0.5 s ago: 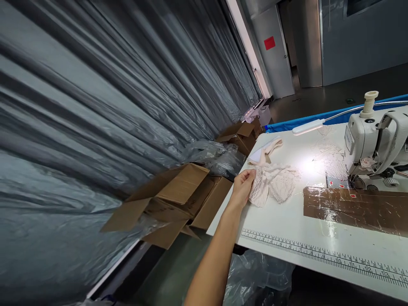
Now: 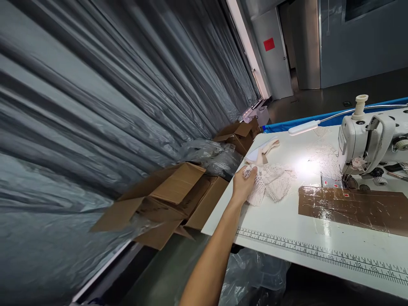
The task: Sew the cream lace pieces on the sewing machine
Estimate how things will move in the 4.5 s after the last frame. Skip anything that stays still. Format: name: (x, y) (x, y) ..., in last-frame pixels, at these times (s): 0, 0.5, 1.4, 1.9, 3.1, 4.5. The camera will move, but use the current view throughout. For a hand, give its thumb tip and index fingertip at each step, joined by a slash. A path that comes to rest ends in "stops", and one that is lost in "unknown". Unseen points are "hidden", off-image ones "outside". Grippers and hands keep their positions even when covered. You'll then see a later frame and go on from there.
cream lace piece: (256, 184) (317, 222) (354, 205) (334, 200) (335, 199) (331, 198)
left hand: (259, 166)/(255, 171) (318, 213)/(331, 198) (335, 210)/(342, 198) (330, 196)/(320, 179) (327, 193)/(318, 181) (319, 189)/(318, 184)

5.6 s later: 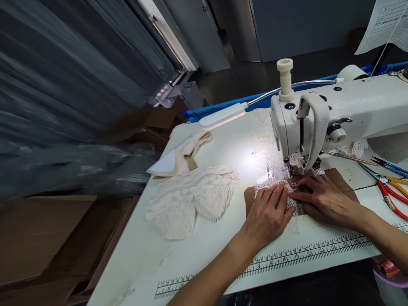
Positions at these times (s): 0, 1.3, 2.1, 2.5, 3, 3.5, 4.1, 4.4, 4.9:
cream lace piece: (282, 199) (287, 195) (287, 193) (287, 193) (288, 191) (285, 181) (283, 178) stops
left hand: (292, 205)/(290, 190) (289, 188)/(292, 175) (289, 188)/(293, 173) (291, 190)/(294, 183) (291, 191)/(294, 180) (288, 177)/(288, 170) (289, 196)/(290, 189) (290, 197)/(288, 198) (292, 196)/(292, 193)
right hand: (302, 201)/(288, 196) (306, 195)/(291, 188) (304, 194)/(290, 188) (302, 195)/(290, 188) (301, 191)/(287, 181) (301, 190)/(289, 181) (311, 183)/(298, 177) (307, 193)/(297, 186) (296, 196)/(295, 199)

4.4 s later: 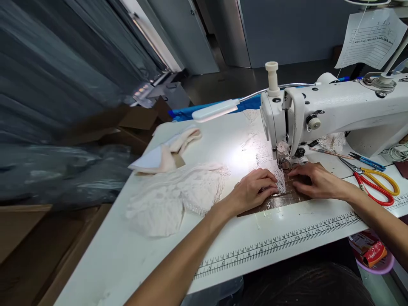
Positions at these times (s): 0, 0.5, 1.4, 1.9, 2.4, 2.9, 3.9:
cream lace piece: (270, 170) (269, 169) (271, 168) (269, 168) (269, 168) (267, 165) (260, 155)
left hand: (277, 187)/(276, 190) (279, 187)/(280, 184) (278, 186)/(281, 187) (278, 188)/(280, 190) (277, 200)/(280, 196) (275, 201)/(280, 191) (280, 193)/(278, 176)
right hand: (293, 183)/(284, 178) (283, 186)/(282, 190) (291, 190)/(281, 194) (292, 179)/(278, 174) (291, 185)/(279, 185) (289, 182)/(278, 180) (290, 179)/(279, 174)

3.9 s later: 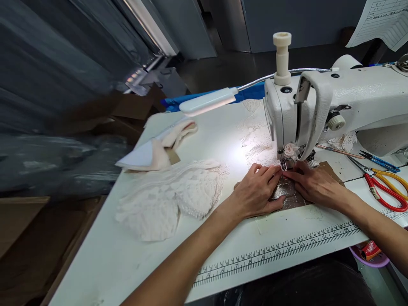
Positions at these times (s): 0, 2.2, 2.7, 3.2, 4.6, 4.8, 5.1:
cream lace piece: (263, 153) (261, 143) stops
cream lace piece: hidden hidden (160, 207) (232, 208) (291, 196) (284, 207) (275, 203)
left hand: (284, 195)/(283, 176) (190, 172)/(184, 161) (125, 199)/(136, 195) (247, 228)/(253, 218) (279, 206)/(281, 186) (273, 202)/(273, 176) (266, 196)/(262, 177)
right hand: (296, 180)/(283, 174) (299, 182)/(291, 168) (300, 181)/(292, 169) unknown

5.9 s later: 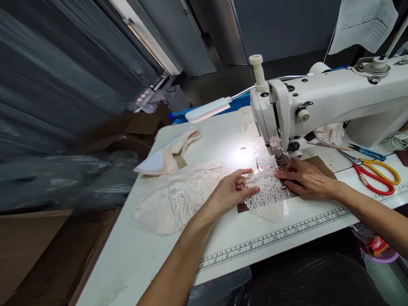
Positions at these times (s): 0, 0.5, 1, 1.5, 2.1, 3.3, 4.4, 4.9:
cream lace piece: (265, 192) (262, 192) (266, 191) (264, 189) (265, 189) (266, 190) (273, 183) (273, 183)
left hand: (262, 188)/(254, 171) (261, 186)/(254, 170) (261, 187)/(255, 170) (262, 185)/(254, 171) (264, 186)/(254, 171) (258, 183)/(252, 171) (276, 176)/(277, 165) (276, 177)/(279, 165)
right hand: (285, 182)/(274, 176) (286, 182)/(273, 175) (286, 182)/(276, 179) (286, 183)/(275, 180) (291, 177)/(279, 175) (291, 188)/(275, 188) (288, 183)/(276, 179) (289, 182)/(277, 180)

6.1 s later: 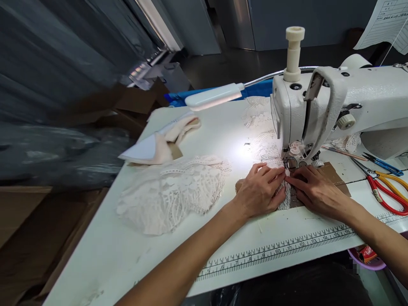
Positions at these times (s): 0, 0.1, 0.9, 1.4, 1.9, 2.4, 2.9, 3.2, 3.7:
cream lace piece: (280, 183) (280, 182) (276, 173) (277, 169) (276, 171) (277, 166) stops
left hand: (284, 185)/(288, 176) (285, 185)/(288, 174) (276, 155)/(274, 154) (284, 185)/(284, 178) (288, 188)/(285, 181) (282, 182)/(286, 182) (287, 188)/(289, 189) (286, 188)/(286, 191) (287, 190)/(287, 192)
right hand: (298, 187)/(283, 181) (298, 186)/(284, 179) (296, 182)/(283, 176) (312, 184)/(295, 178) (290, 185)/(290, 188) (297, 193)/(284, 192) (300, 193)/(287, 194) (300, 176)/(287, 172) (299, 178)/(285, 172)

